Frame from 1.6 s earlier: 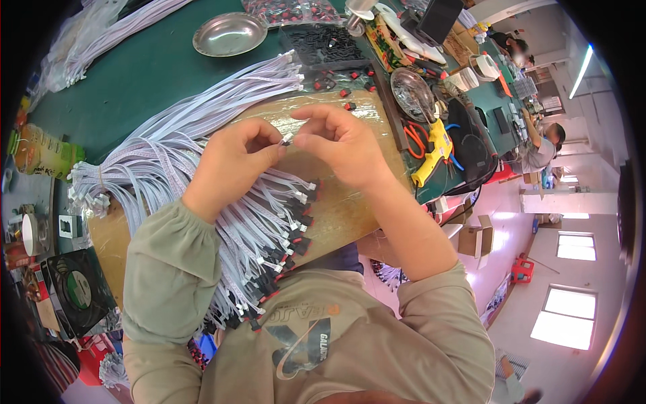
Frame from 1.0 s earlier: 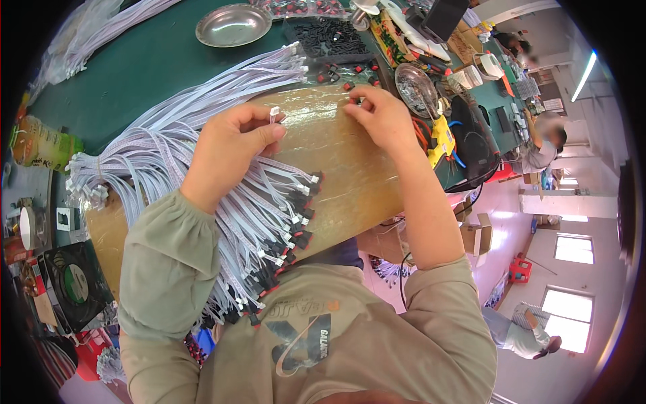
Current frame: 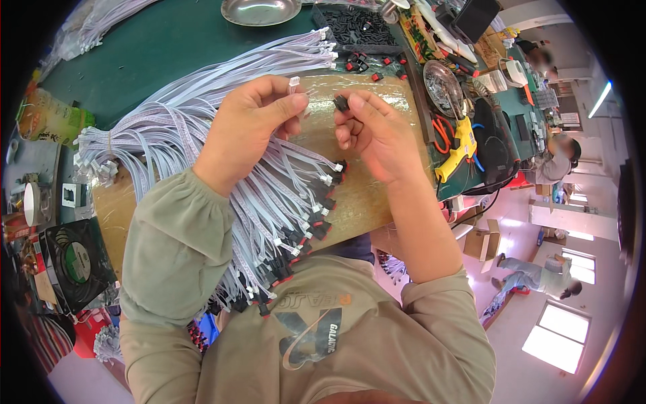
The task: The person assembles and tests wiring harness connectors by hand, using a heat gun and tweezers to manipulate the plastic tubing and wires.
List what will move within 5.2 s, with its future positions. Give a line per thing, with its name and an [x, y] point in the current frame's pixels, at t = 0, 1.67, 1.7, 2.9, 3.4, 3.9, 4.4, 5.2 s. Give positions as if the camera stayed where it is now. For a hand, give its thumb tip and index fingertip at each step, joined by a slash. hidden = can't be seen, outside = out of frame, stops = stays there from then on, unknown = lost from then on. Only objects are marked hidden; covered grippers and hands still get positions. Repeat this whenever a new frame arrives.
yellow soldering gun: [463, 138] [463, 138] [463, 138] [463, 136] [511, 148] [418, 174] [399, 178] [392, 189]
black and red rocker switch: [341, 103] [318, 102] [317, 102] [307, 95] [302, 93] [296, 95] stops
white ribbon cable with connector: [293, 91] [292, 100] [292, 101] [276, 91] [280, 87] stops
left hand: [302, 97]/[304, 97] [303, 105]/[299, 107] [303, 106]/[300, 108] [289, 97]/[282, 106] [289, 98]/[285, 101] [294, 95]/[281, 105] stops
right hand: [354, 102]/[337, 97] [325, 108]/[318, 90] [324, 109]/[317, 91] [451, 152]/[454, 173] [483, 168]/[490, 148] [409, 220]/[413, 163] [397, 219]/[398, 175] [394, 224]/[394, 187]

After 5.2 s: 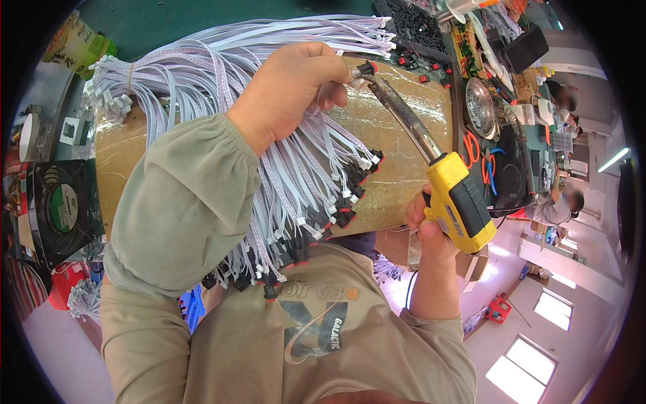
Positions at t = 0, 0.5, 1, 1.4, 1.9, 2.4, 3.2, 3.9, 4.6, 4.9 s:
yellow soldering gun: [454, 192] [446, 187] [451, 190] [502, 157] [489, 161] stops
black and red rocker switch: [367, 69] [366, 68] [365, 66] [358, 68] [364, 67] [382, 90] [388, 98] [383, 97] [393, 97] [392, 99]
white ribbon cable with connector: [339, 56] [338, 56] [339, 54] [327, 58] [331, 58] [349, 79] [357, 92] [349, 89] [359, 86] [360, 89]
black heat-shrink sleeve: hidden hidden hidden hidden hidden hidden [355, 97] [361, 96] [375, 95] [376, 99]
left hand: [351, 71]/[335, 77] [349, 71]/[337, 76] [350, 69]/[338, 74] [337, 70]/[328, 78] [343, 70]/[335, 75] [360, 90]/[355, 92] [355, 107]/[353, 97] [367, 106]/[361, 96] [365, 105]/[358, 89] [363, 107]/[358, 96]
right hand: [420, 227]/[425, 190] [408, 217]/[413, 198] [414, 222]/[421, 193] [499, 175]/[481, 162] [491, 171]/[474, 171] [478, 164]/[480, 158] [401, 99]/[390, 87] [396, 101]/[385, 88] [406, 99]/[394, 86] [405, 101]/[393, 88]

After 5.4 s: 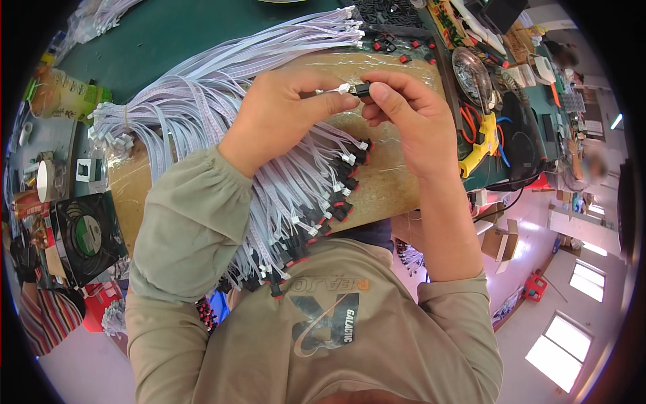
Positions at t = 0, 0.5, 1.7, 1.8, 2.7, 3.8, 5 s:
black and red rocker switch: [362, 90] [360, 89] [358, 95] [358, 97] [368, 145] stops
white ribbon cable with connector: [334, 91] [336, 92] [331, 101] [333, 100] [327, 129] stops
white ribbon cable with connector: hidden hidden hidden hidden [317, 46] [339, 90] [317, 58]
left hand: [343, 104]/[340, 96] [344, 104]/[340, 97] [345, 109]/[345, 93] [338, 111]/[338, 99] [317, 91]/[329, 74] [333, 110]/[332, 103] [314, 69]/[313, 63]
right hand: [376, 88]/[364, 79] [374, 88]/[364, 80] [373, 95]/[363, 85] [375, 97]/[363, 87] [339, 49]/[336, 38] [347, 103]/[340, 89] [383, 9]/[389, 7]

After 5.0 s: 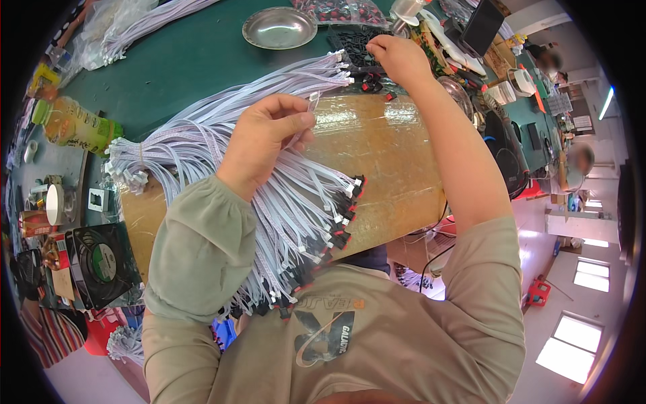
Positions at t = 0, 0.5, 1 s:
white ribbon cable with connector: [312, 105] [319, 119] [321, 120]
black heat-shrink sleeve: [367, 47] [335, 93] [335, 111]
left hand: [309, 116]/[309, 110] [315, 126]/[316, 118] [316, 126]/[318, 120]
right hand: [369, 47]/[373, 44] [350, 96]/[340, 86] [349, 114]/[341, 103]

